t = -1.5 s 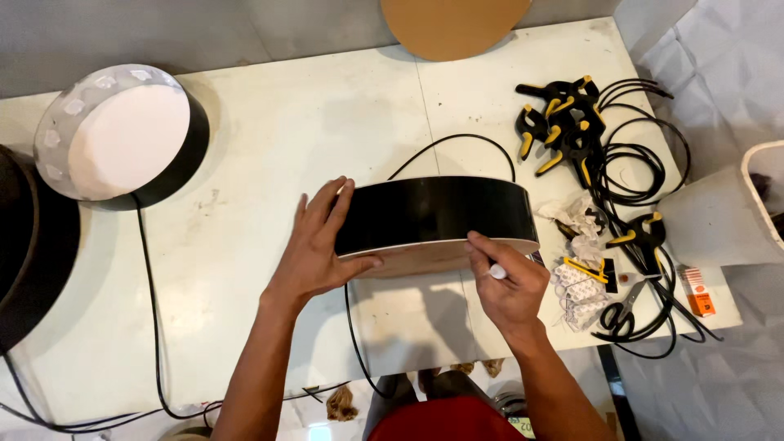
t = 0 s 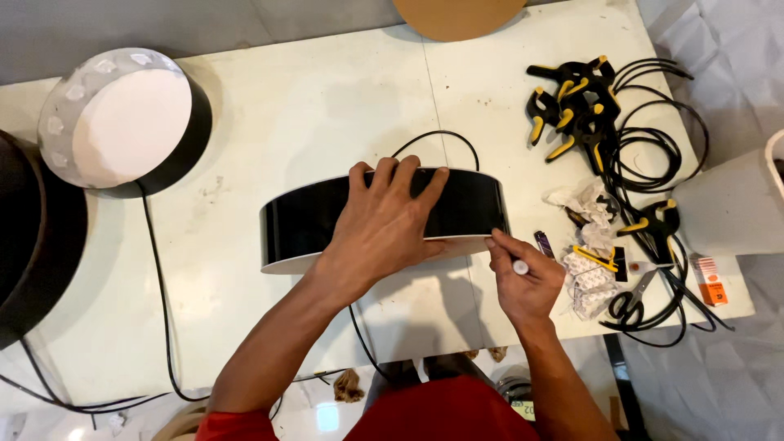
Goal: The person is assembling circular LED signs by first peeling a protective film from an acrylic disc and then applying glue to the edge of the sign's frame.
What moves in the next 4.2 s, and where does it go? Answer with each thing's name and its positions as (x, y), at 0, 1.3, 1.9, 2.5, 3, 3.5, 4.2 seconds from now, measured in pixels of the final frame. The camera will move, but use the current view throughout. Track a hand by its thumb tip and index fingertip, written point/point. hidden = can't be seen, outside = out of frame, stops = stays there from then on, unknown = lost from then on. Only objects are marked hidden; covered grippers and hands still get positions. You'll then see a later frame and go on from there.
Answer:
glossy black round sign frame with brown backing and cable: (382, 220) (402, 219) (401, 220) (400, 220) stops
small white glue bottle: (519, 267) (511, 269) (509, 267) (562, 242) (578, 231) (557, 231) (540, 247)
left hand: (441, 250)/(443, 176) (449, 246)/(439, 169) (447, 246)/(436, 167) (445, 247)/(435, 171) (442, 247)/(433, 170) (444, 246)/(433, 169) (426, 257)/(418, 171)
right hand: (489, 240)/(494, 230) (488, 239)/(487, 235) (487, 240)/(487, 236) (549, 254)/(566, 224) (590, 232)/(577, 215) (559, 229)/(567, 220) (541, 250)/(553, 243)

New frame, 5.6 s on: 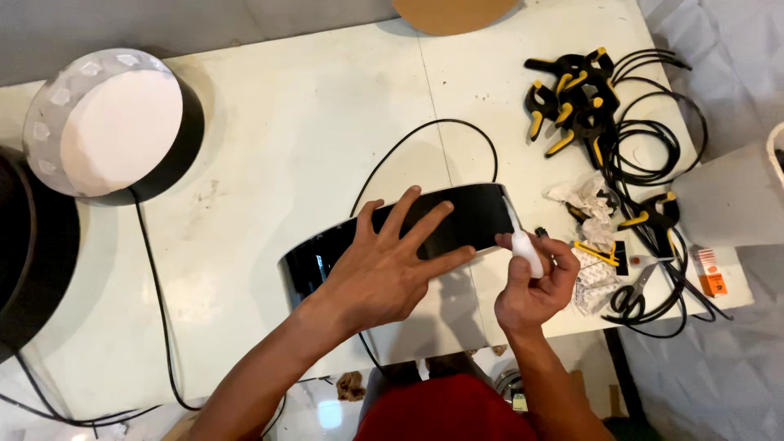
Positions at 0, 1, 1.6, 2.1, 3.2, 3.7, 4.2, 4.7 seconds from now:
small white glue bottle: (526, 251) (584, 259) (566, 253) (564, 255) (538, 263) (527, 274) (533, 271) (532, 267)
left hand: (428, 275)/(474, 249) (414, 281)/(461, 265) (406, 279)/(458, 268) (406, 278)/(458, 268) (424, 279)/(461, 267) (419, 281)/(453, 266) (427, 278)/(454, 265) (433, 274)/(446, 268)
right hand: (523, 254)/(543, 240) (595, 252)/(569, 248) (570, 244)/(547, 243) (567, 243)/(546, 242) (507, 266)/(522, 244) (483, 262)/(495, 243) (489, 256)/(499, 244) (492, 256)/(507, 248)

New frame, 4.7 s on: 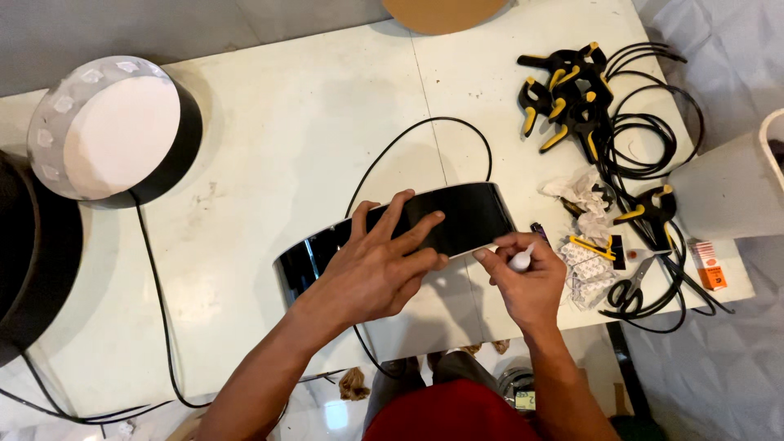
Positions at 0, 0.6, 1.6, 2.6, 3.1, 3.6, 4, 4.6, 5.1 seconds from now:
glossy black round sign frame with brown backing and cable: (394, 241) (396, 241) (388, 224) (385, 226) stops
small white glue bottle: (521, 261) (480, 294) (472, 269) (487, 275) (549, 229) (549, 224) (533, 225) stops
left hand: (419, 267)/(432, 261) (424, 270)/(432, 245) (369, 268)/(329, 187) (437, 254)/(432, 182) stops
right hand: (481, 251)/(496, 242) (451, 277)/(454, 254) (443, 251)/(440, 226) (460, 244)/(456, 241) (532, 247)/(536, 220) (561, 221)/(542, 212) (535, 211)/(518, 211) (531, 211)/(518, 214) (543, 213)/(530, 212)

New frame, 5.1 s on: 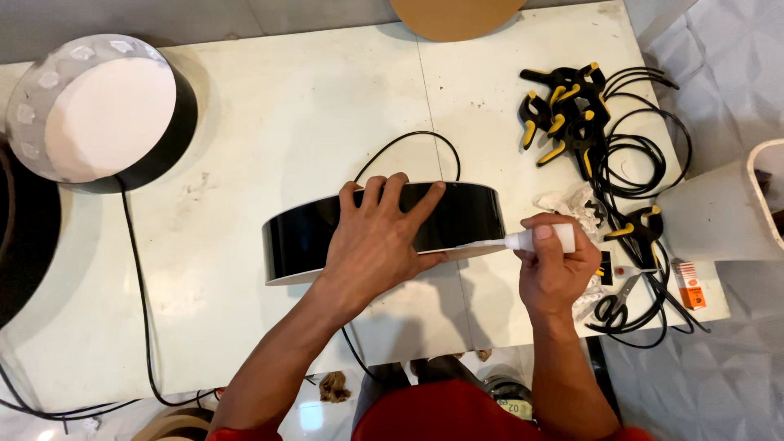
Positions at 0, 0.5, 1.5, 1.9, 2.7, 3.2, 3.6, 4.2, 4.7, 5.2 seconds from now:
glossy black round sign frame with brown backing and cable: (383, 229) (386, 230) (386, 229) (387, 229) (393, 229) (399, 228) (417, 222) (380, 228) (382, 222) (400, 217)
small white glue bottle: (539, 239) (512, 256) (509, 257) (514, 255) (522, 266) (466, 278) (503, 272) (484, 276) (485, 277) (501, 270)
left hand: (440, 259)/(440, 188) (440, 259)/(439, 190) (438, 258)/(437, 192) (442, 256)/(442, 192) (452, 258)/(454, 185) (418, 264)/(464, 164) (381, 271)/(349, 181) (408, 264)/(393, 183) (422, 252)/(416, 173) (416, 257)/(430, 166)
right hand: (548, 226)/(534, 224) (492, 264)/(499, 250) (465, 251)/(482, 230) (470, 251)/(486, 230) (483, 254)/(502, 226) (439, 256)/(436, 247) (477, 246)/(474, 237) (466, 247)/(461, 240) (470, 241)/(469, 234) (490, 233)/(491, 226)

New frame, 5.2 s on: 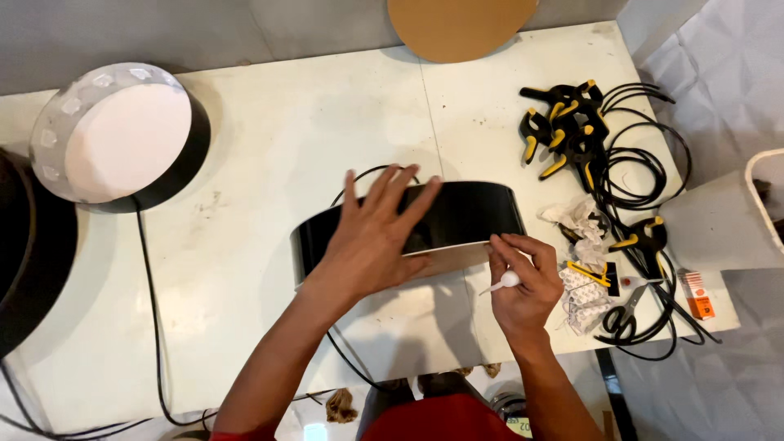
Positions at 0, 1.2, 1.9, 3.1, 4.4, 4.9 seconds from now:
glossy black round sign frame with brown backing and cable: (408, 230) (407, 233) (405, 234) (400, 237) (386, 248) (386, 251)
small white glue bottle: (507, 281) (530, 278) (530, 278) (500, 279) (559, 262) (553, 262)
left hand: (424, 269)/(436, 181) (320, 288)/(315, 280) (349, 273)/(347, 272) (438, 265)/(416, 187) (388, 296)/(397, 219) (388, 301)/(398, 224)
right hand: (495, 244)/(495, 238) (508, 249)/(510, 241) (508, 243)/(513, 238) (481, 247)/(486, 239) (569, 252)/(551, 254) (556, 251)/(542, 254)

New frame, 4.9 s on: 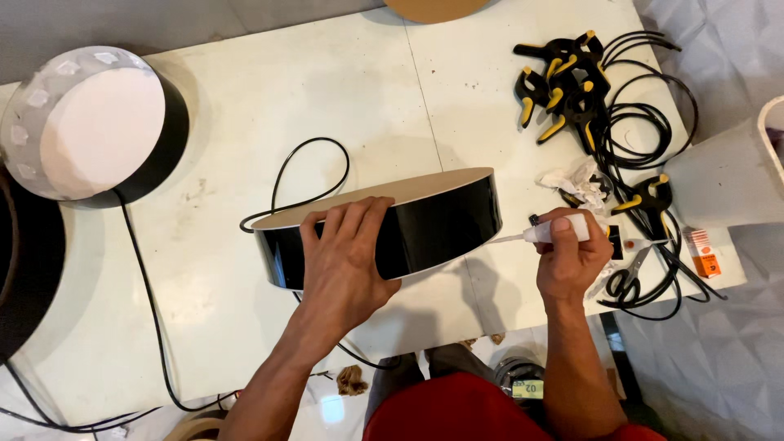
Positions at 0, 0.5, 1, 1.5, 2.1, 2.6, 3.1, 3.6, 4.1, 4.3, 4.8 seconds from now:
small white glue bottle: (556, 229) (556, 231) (551, 229) (524, 234) (519, 234) (523, 238) (563, 231) (547, 221) (542, 221) (548, 220) (508, 235)
left hand: (385, 280)/(389, 200) (387, 282)/(392, 203) (383, 283)/(387, 203) (379, 288)/(384, 206) (362, 290)/(371, 212) (350, 293)/(357, 215) (344, 290)/(342, 220) (347, 292)/(343, 221) (348, 290)/(346, 221) (347, 288)/(344, 219) (343, 286)/(337, 219)
right hand: (559, 217)/(544, 222) (559, 218)/(543, 223) (542, 232)/(559, 223) (483, 243)/(534, 212) (474, 250)/(528, 210) (487, 255)/(530, 220) (565, 233)/(557, 224) (534, 215)/(523, 221) (529, 213)/(517, 219) (538, 213)/(528, 217) (472, 255)/(509, 216)

